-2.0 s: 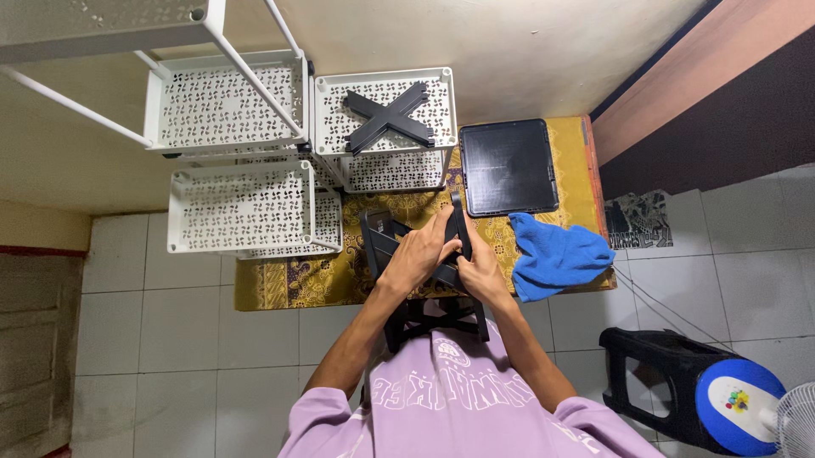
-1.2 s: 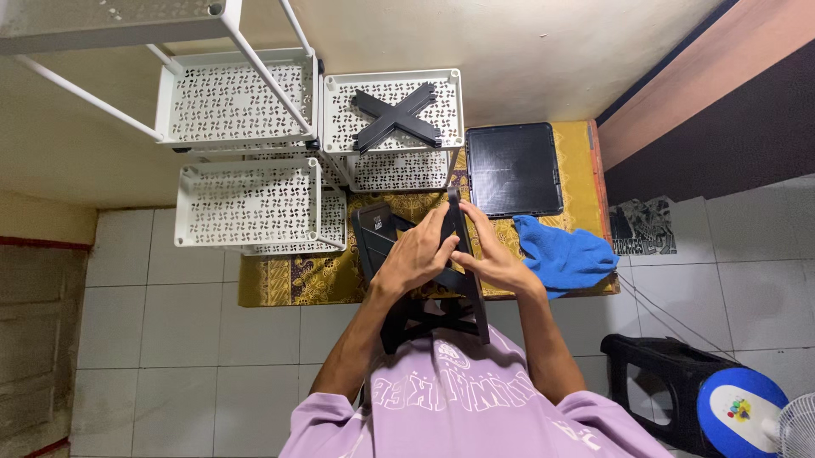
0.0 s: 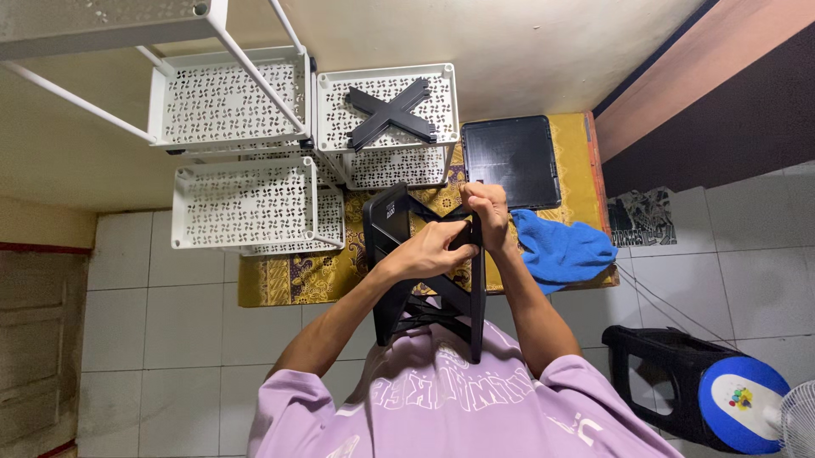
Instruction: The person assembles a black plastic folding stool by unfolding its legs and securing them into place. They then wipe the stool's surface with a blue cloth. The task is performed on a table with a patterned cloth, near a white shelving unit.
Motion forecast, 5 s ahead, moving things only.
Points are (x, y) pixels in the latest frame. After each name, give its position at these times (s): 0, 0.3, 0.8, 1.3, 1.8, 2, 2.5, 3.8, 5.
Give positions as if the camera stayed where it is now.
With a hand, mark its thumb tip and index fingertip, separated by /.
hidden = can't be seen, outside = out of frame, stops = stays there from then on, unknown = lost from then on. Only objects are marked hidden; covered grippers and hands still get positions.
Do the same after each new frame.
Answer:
plain black plastic tray panel: (478, 280) (476, 281) (478, 268) (482, 270) (481, 269) (479, 268) (475, 266) (470, 267) (486, 256)
black plastic tray panel with logo: (387, 261) (385, 263) (376, 266) (372, 269) (372, 274) (369, 274) (365, 273) (388, 257) (409, 241)
black X-shaped brace: (425, 265) (425, 266) (419, 250) (421, 247) (420, 251) (416, 252) (413, 252) stops
black X-shaped brace: (433, 219) (431, 221) (428, 230) hidden hidden hidden hidden hidden (461, 231)
black X-shaped brace: (433, 318) (433, 319) (439, 328) (428, 332) (431, 334) (431, 334) (428, 331) (427, 313) (435, 303)
left hand: (474, 251)/(463, 249) (475, 249)/(461, 247) (472, 311)/(473, 263) (480, 311)/(470, 269) (483, 314)/(459, 274) (484, 311)/(459, 271) (482, 310)/(450, 272) (453, 221)/(439, 201) (432, 221)/(420, 208)
right hand: (474, 200)/(482, 207) (472, 199)/(479, 209) (473, 175)/(480, 193) (478, 172)/(483, 192) (471, 170)/(477, 189) (464, 168)/(470, 187) (456, 170)/(466, 187) (451, 171)/(460, 188) (474, 161)/(480, 177)

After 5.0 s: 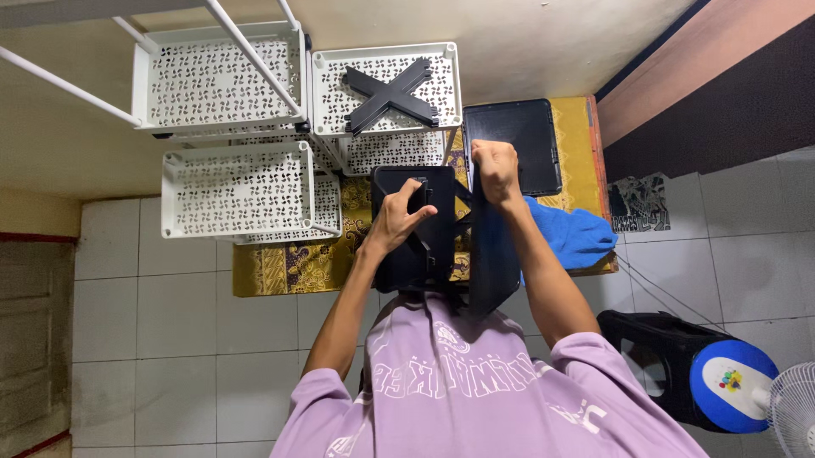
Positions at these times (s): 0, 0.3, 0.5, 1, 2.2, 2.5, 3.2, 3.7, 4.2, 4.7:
plain black plastic tray panel: (492, 244) (485, 237) (471, 234) (460, 226) (421, 247) (431, 253) (430, 262) (408, 274) (378, 314) (369, 324)
black plastic tray panel with logo: (413, 229) (421, 225) (409, 229) hidden (499, 234) (509, 233) (504, 235) (526, 228) (457, 236) (422, 238)
black X-shaped brace: (414, 237) (401, 223) (395, 229) (399, 219) hidden hidden hidden (441, 204) (387, 229) (363, 226)
black X-shaped brace: (466, 219) hidden hidden hidden (492, 233) (493, 232) (486, 235) (531, 223) (517, 216) (475, 215)
black X-shaped brace: (439, 293) (421, 294) (412, 293) hidden (470, 297) (478, 298) (473, 304) (472, 296) (446, 302) (417, 297)
left hand: (436, 209)/(422, 195) (411, 194)/(409, 191) (404, 194)/(406, 188) (416, 209)/(403, 202) (381, 222)/(391, 222) (395, 206)/(389, 186) (422, 178)/(432, 191) (384, 183)/(393, 198) (348, 222)/(353, 229) (325, 229)/(338, 239)
right hand: (479, 146)/(485, 163) (441, 147)/(447, 166) (421, 149)/(429, 167) (404, 147)/(414, 161) (462, 217)/(462, 180) (460, 222)/(458, 184) (448, 231)/(456, 201) (517, 190)/(527, 173) (528, 179)/(514, 191) (479, 184)/(475, 197)

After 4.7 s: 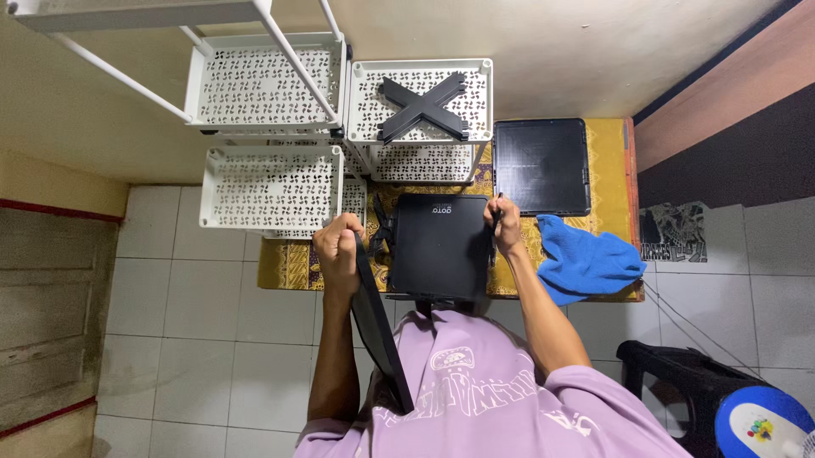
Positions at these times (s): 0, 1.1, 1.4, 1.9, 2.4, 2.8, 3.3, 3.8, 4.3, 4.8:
plain black plastic tray panel: (379, 324) (385, 286) (408, 247) (493, 215) (558, 169) (553, 167) (548, 160) (544, 161) (536, 165) (536, 165)
left hand: (346, 229)/(358, 240) (332, 208)/(366, 215) (307, 172)/(351, 185) (374, 146)/(394, 137) (397, 241)/(401, 240) (382, 241)/(384, 239) (391, 248)/(392, 246) (390, 249)/(391, 243) (388, 251)/(384, 237) (426, 265)/(429, 268)
right hand: (501, 199)/(496, 211) (529, 216)/(522, 222) (506, 305)/(460, 312) (521, 288)/(513, 287) (564, 211)/(564, 204) (556, 197)/(552, 193) (552, 187)/(551, 193) (549, 190)/(547, 196) (506, 243)/(500, 232) (472, 250)/(490, 230)

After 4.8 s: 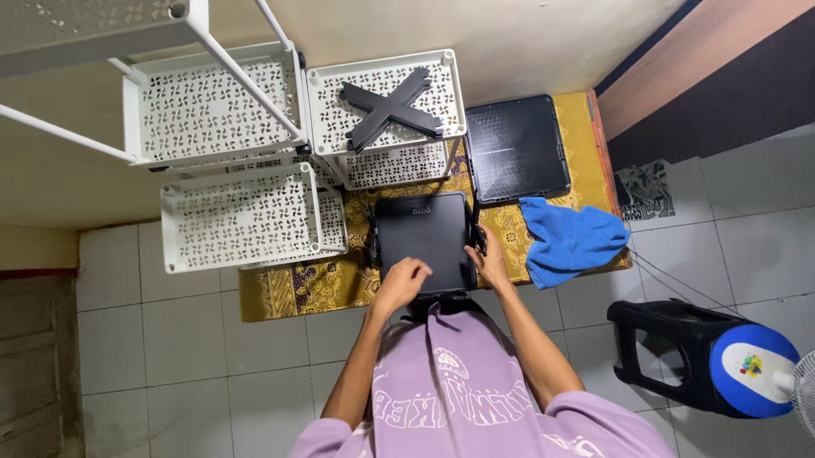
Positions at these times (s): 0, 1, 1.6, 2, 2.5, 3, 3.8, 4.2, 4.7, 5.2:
black X-shaped brace: (475, 229) (476, 233) (477, 229) (477, 227) (475, 222) (473, 223) (478, 227) (483, 225) (503, 248) (514, 224)
left hand: (423, 271)/(426, 272) (446, 262)/(463, 222) (448, 259)/(463, 219) (448, 259)/(463, 218) (451, 263)/(461, 216) (446, 251)/(462, 214) (448, 255)/(462, 212) (450, 261)/(463, 213) (448, 257)/(461, 213) (452, 228)/(451, 211)
right hand: (466, 246)/(481, 223) (469, 224)/(469, 223) (466, 222)/(463, 230) (467, 218)/(464, 224) (481, 229)/(478, 203) (461, 208)/(462, 203) (467, 212)/(468, 213) (476, 221)/(474, 221) (496, 253)/(501, 236) (513, 233)/(514, 204)

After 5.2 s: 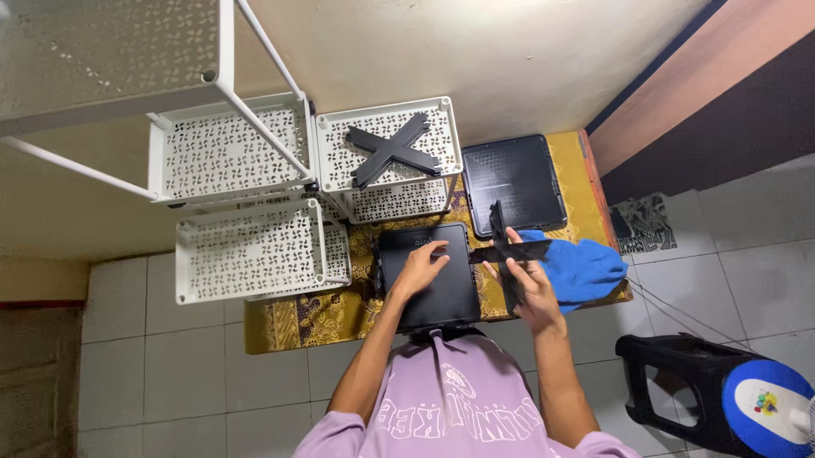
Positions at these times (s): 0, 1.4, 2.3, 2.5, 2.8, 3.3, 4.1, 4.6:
black X-shaped brace: (377, 272) (377, 272) (377, 272) (377, 272) (372, 264) (371, 264) (367, 274) (395, 280)
black X-shaped brace: (506, 252) (503, 191) stops
left hand: (446, 258)/(445, 242) (362, 314)/(365, 317) (358, 276)/(343, 256) (353, 244)/(352, 230) (349, 229)/(368, 225) (356, 230)/(368, 236) (345, 255)/(362, 257) (352, 235)/(352, 246)
right hand: (505, 261)/(505, 232) (459, 209)/(464, 199) (406, 270)/(391, 240) (406, 272)/(385, 240) (410, 281)/(386, 241) (410, 278)/(383, 241) (413, 260)/(400, 238) (425, 313)/(416, 281)

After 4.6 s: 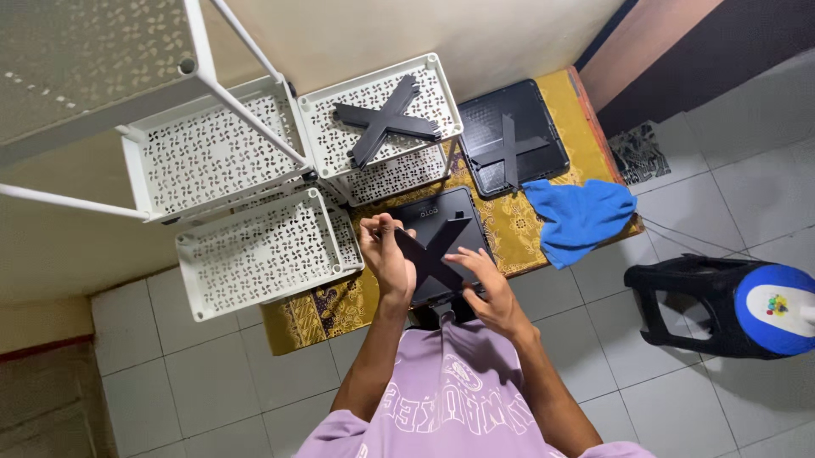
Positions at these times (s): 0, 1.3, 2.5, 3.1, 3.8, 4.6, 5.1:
black X-shaped brace: (428, 258) (519, 148) stops
left hand: (385, 219)/(384, 230) (448, 291)/(438, 279) (481, 307)/(489, 289) (505, 297)/(497, 291) (514, 298)/(501, 304) (503, 303)/(493, 311) (509, 292)/(501, 283)
right hand: (469, 286)/(455, 255) (516, 173)/(533, 160) (508, 172)/(529, 159) (493, 273)/(481, 247) (491, 265)/(469, 244) (489, 271)/(468, 245) (486, 274)/(471, 249)

